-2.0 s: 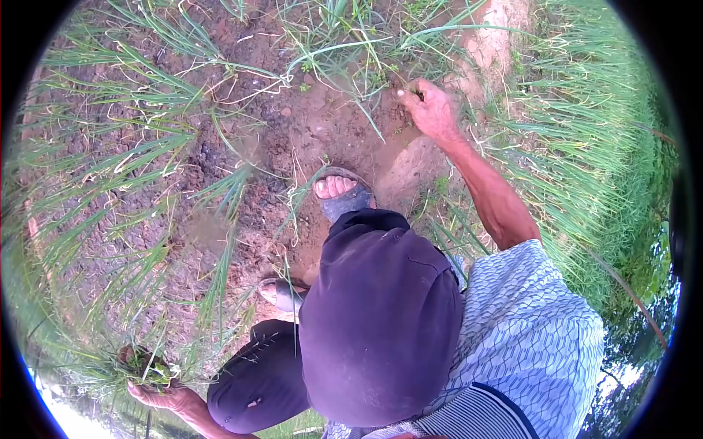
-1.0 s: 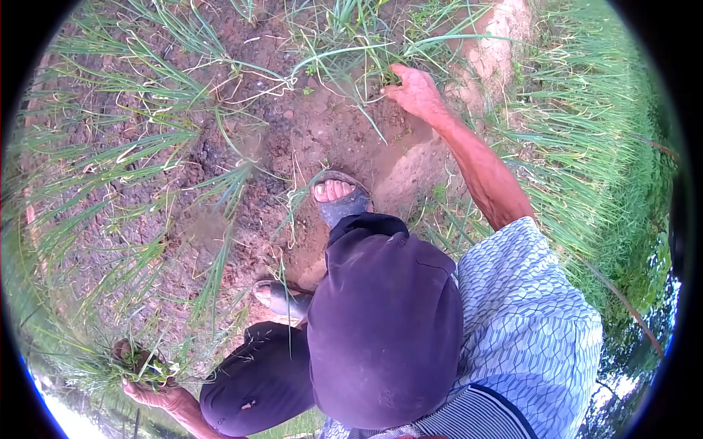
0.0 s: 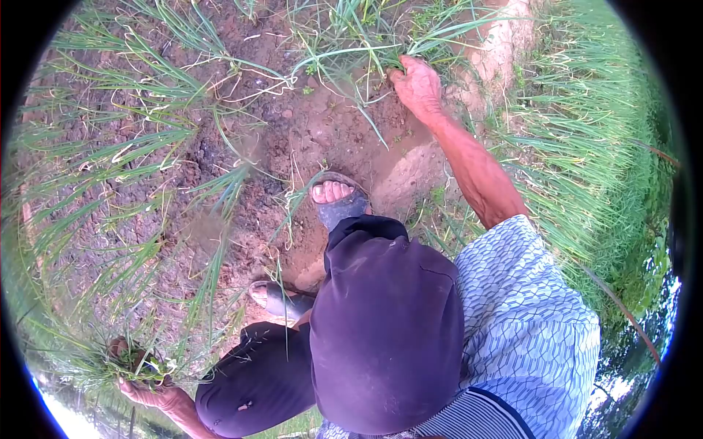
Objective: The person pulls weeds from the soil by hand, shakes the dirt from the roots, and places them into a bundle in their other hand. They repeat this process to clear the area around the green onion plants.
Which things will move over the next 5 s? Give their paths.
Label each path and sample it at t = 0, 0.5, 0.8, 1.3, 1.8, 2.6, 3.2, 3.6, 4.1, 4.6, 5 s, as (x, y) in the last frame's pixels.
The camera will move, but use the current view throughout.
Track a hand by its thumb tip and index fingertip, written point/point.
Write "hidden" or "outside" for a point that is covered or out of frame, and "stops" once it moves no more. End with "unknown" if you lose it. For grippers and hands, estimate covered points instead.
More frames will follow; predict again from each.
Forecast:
bundle of grassy weeds: (134, 362) (131, 359) (132, 358) (131, 352) (131, 354) (131, 353) (128, 345) (124, 340) stops
small clump of weeds with roots: (395, 64) (386, 64) (383, 63) (424, 137) (408, 66) (453, 61) (458, 78) (447, 81) (478, 90) (451, 86) (443, 56)
left hand: (125, 374)/(127, 367) (120, 369)/(122, 361) (119, 366)/(121, 359) (114, 358)/(118, 352) (121, 362)/(123, 350) (117, 358)/(115, 350) (115, 348)/(114, 336) (150, 369)/(114, 353) (152, 373)/(112, 352) (144, 367)/(114, 353) (121, 361)/(116, 337)
right hand: (398, 69)/(401, 67) (391, 67)/(393, 64) (395, 67)/(395, 67) (423, 150)/(422, 132) (417, 84)/(418, 74) (454, 59)/(453, 56) (457, 84)/(467, 71) (458, 81)/(454, 73) (467, 82)/(466, 78) (445, 95)/(449, 89) (453, 55)/(453, 41)

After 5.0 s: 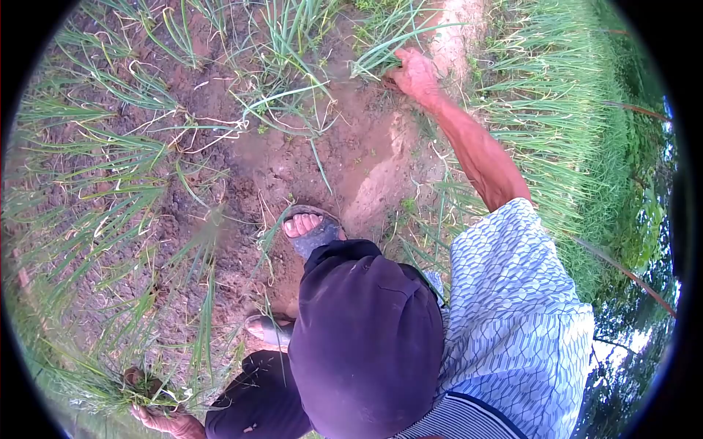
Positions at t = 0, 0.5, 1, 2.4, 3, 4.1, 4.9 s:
bundle of grassy weeds: (136, 391) (139, 392) (138, 393) hidden (87, 429) (129, 408) (127, 396)
small clump of weeds with roots: (390, 68) (380, 58) (364, 43) hidden hidden hidden hidden
right hand: (399, 64)/(398, 50) (383, 73)/(390, 61) (363, 65)/(370, 55) (50, 381)/(45, 368) (85, 407)/(52, 365) (343, 105)/(341, 97) (317, 116)/(315, 109)

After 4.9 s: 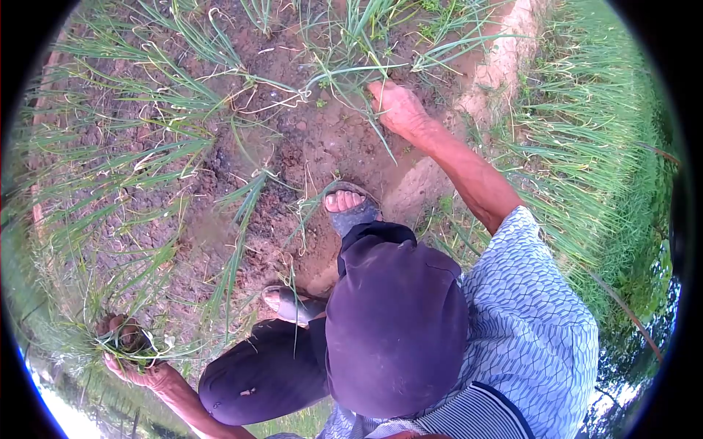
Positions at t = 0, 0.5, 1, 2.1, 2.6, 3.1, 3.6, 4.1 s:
bundle of grassy weeds: (125, 342) (124, 340) (122, 336) (120, 329) (119, 329) (119, 326) (115, 323) (118, 315)
tuft of long green weeds with roots: (362, 86) (357, 89) (358, 79) (350, 63) (320, 69) (365, 31) (373, 20) (364, 57)
left hand: (110, 349)/(100, 323) (110, 348)/(104, 318) (110, 346)/(103, 318) (112, 335)/(105, 319) (112, 337)/(105, 314) (112, 336)/(103, 314) (113, 334)/(105, 312) (111, 326)/(103, 303)
right hand: (377, 99)/(376, 93) (363, 95)/(365, 89) (357, 87)/(361, 90) (345, 78)/(350, 68) (324, 78)/(330, 70) (358, 42)/(368, 33) (353, 37)/(356, 34) (351, 88)/(351, 74)

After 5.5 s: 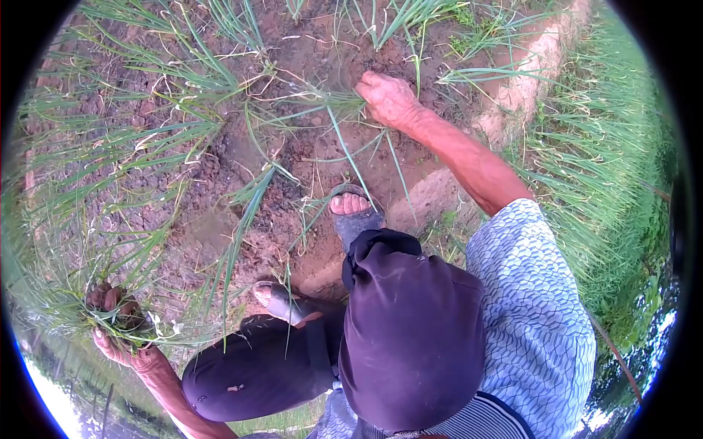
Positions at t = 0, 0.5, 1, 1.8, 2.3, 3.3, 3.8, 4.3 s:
tuft of long green weeds with roots: (349, 102) (358, 88) (381, 90) (411, 40) (421, 17) (382, 62) (397, 42) (383, 92)
right hand: (366, 100)/(364, 92) (385, 90)/(383, 84) (400, 94)/(404, 90) (422, 53)/(421, 43) (416, 27)/(422, 25) (386, 85)/(401, 75) (401, 62)/(409, 56) (407, 102)/(408, 101)

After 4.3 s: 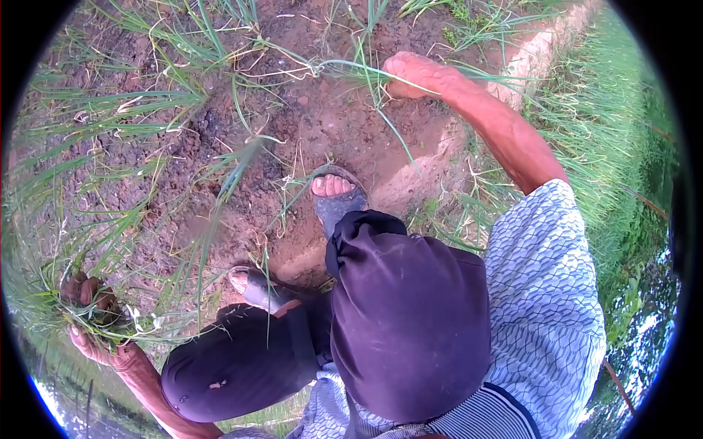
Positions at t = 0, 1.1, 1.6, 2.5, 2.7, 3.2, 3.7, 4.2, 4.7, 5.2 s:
bundle of grassy weeds: (88, 312) (82, 319) (82, 332) (89, 349) (87, 352) (88, 352) (84, 354) (82, 339) (84, 274) (81, 345)
tuft of long green weeds with roots: (375, 75) (300, 52) (247, 49) (201, 78) (194, 76) (208, 46) (202, 30) (209, 26) (55, 249) hidden
left hand: (78, 328)/(71, 276) (81, 339)/(70, 297) (82, 349)/(69, 317) (93, 365)/(78, 335) (93, 367)/(78, 340) (93, 370)/(74, 327) (91, 372)/(71, 328) (89, 356)/(76, 318) (82, 287)/(84, 262) (99, 355)/(85, 335)
right hand: (398, 85)/(399, 85) (317, 57)/(324, 50) (263, 59)/(259, 45) (215, 87)/(209, 74) (204, 91)/(198, 77) (205, 68)/(209, 60) (195, 57)/(211, 45) (202, 59)/(206, 60) (55, 269)/(66, 258) (87, 355)/(95, 342)

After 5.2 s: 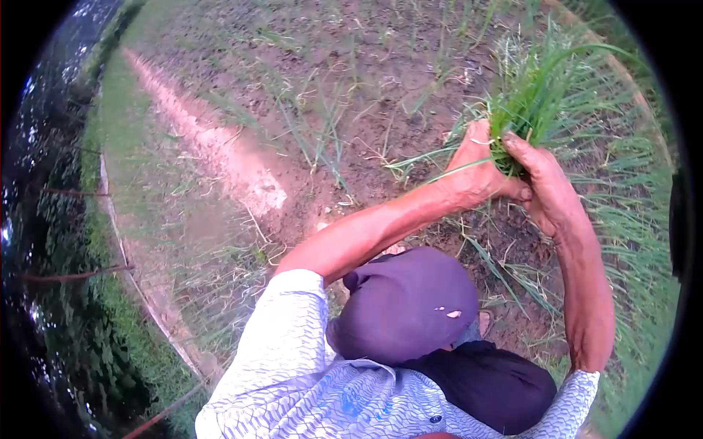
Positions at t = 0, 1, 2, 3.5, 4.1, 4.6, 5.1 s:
left hand: (525, 180)/(511, 136) (140, 237)/(132, 227) (355, 251)/(349, 251) (367, 256)/(364, 253) (343, 259)/(340, 259) (353, 257)/(350, 257) (355, 235)/(351, 237)
right hand: (511, 134)/(493, 139) (548, 130)/(535, 123) (592, 221)/(589, 222) (573, 217)/(572, 211) (565, 199)/(565, 197) (548, 190)/(546, 188) (521, 153)/(519, 149)

